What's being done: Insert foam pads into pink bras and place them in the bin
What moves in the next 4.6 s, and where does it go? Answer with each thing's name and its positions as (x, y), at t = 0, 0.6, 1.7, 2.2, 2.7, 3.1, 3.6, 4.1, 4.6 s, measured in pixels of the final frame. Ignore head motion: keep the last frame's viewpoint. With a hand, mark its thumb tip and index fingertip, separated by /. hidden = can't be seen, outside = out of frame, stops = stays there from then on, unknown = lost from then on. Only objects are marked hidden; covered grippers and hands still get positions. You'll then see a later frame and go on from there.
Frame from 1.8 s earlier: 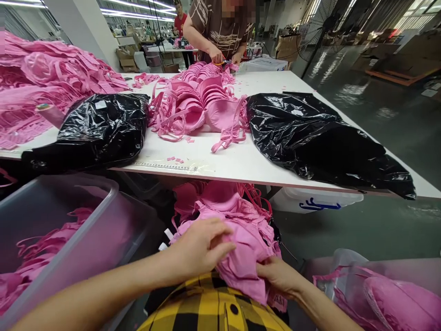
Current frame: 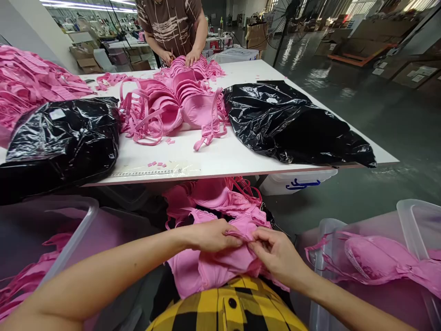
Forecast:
pink lace-trimmed bra: (222, 257) (219, 254) (216, 259) (216, 261) (212, 261) (214, 267) (218, 271) (217, 262) (223, 255)
left hand: (245, 243)/(229, 247) (243, 220)/(224, 232) (239, 218)/(236, 236) (242, 225)/(244, 238) (247, 237)/(231, 249) (251, 240)/(241, 252) (265, 259)/(249, 267) (249, 264)/(255, 227) (232, 248)/(239, 224)
right hand: (250, 242)/(256, 253) (249, 231)/(260, 249) (244, 237)/(244, 229) (240, 245)/(242, 235) (244, 249)/(248, 242) (244, 265)/(237, 257) (239, 287)/(252, 301) (244, 256)/(244, 265) (253, 246)/(254, 238)

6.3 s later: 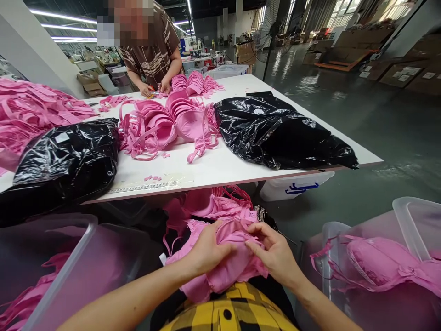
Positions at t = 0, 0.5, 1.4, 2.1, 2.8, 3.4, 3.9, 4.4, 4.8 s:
left hand: (233, 239)/(236, 225) (235, 237)/(244, 239) (239, 242)/(224, 250) (227, 231)/(232, 231) (230, 233)/(228, 238) (224, 235)/(228, 239) (224, 236)/(225, 241) (225, 238)/(227, 242) (229, 241)/(230, 244)
right hand: (248, 240)/(247, 236) (242, 251)/(246, 249) (237, 250)/(228, 236) (237, 244)/(230, 233) (233, 236)/(252, 242) (232, 234)/(236, 239) (232, 239)/(243, 242) (232, 240)/(236, 242) (233, 247)/(228, 236)

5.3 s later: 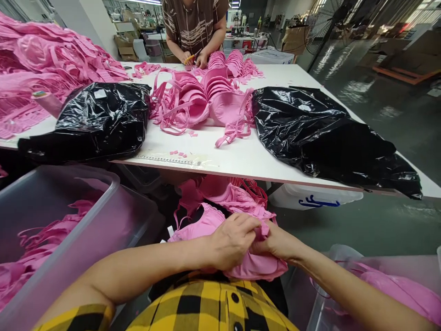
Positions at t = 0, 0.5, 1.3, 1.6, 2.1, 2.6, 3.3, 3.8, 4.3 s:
pink lace-trimmed bra: (238, 256) (234, 255) (229, 251) (225, 249) (226, 246) (231, 248) (234, 246) (233, 244) (238, 246)
left hand: (245, 238)/(251, 238) (251, 242)/(259, 238) (247, 236)/(248, 233) (269, 228)/(249, 233) (275, 220)/(255, 233) (260, 247)/(262, 228) (251, 222)/(254, 232) (254, 214)/(253, 228) (260, 219)/(245, 231)
right hand: (251, 249)/(246, 233) (250, 251)/(245, 238) (263, 247)/(261, 243) (267, 239)/(262, 237) (259, 234)/(258, 242) (265, 233)/(261, 239) (277, 223)/(270, 220) (270, 231)/(268, 229) (260, 254)/(267, 257)

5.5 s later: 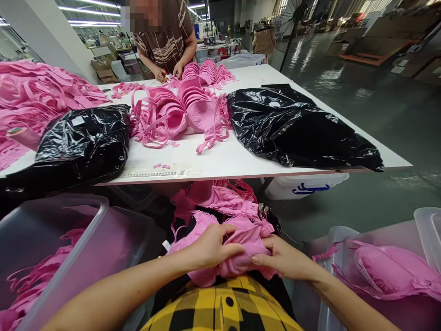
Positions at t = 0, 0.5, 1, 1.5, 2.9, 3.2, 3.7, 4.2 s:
pink lace-trimmed bra: (226, 250) (233, 249) (230, 249) (234, 239) (380, 214) outside outside outside
left hand: (241, 243)/(231, 249) (243, 236)/(243, 235) (251, 235)/(257, 237) (227, 279)/(234, 243) (300, 202)/(315, 187) (428, 194)/outside outside outside
right hand: (251, 258)/(255, 268) (267, 232)/(261, 233) (262, 240)/(261, 241) (277, 225)/(270, 222) outside unknown

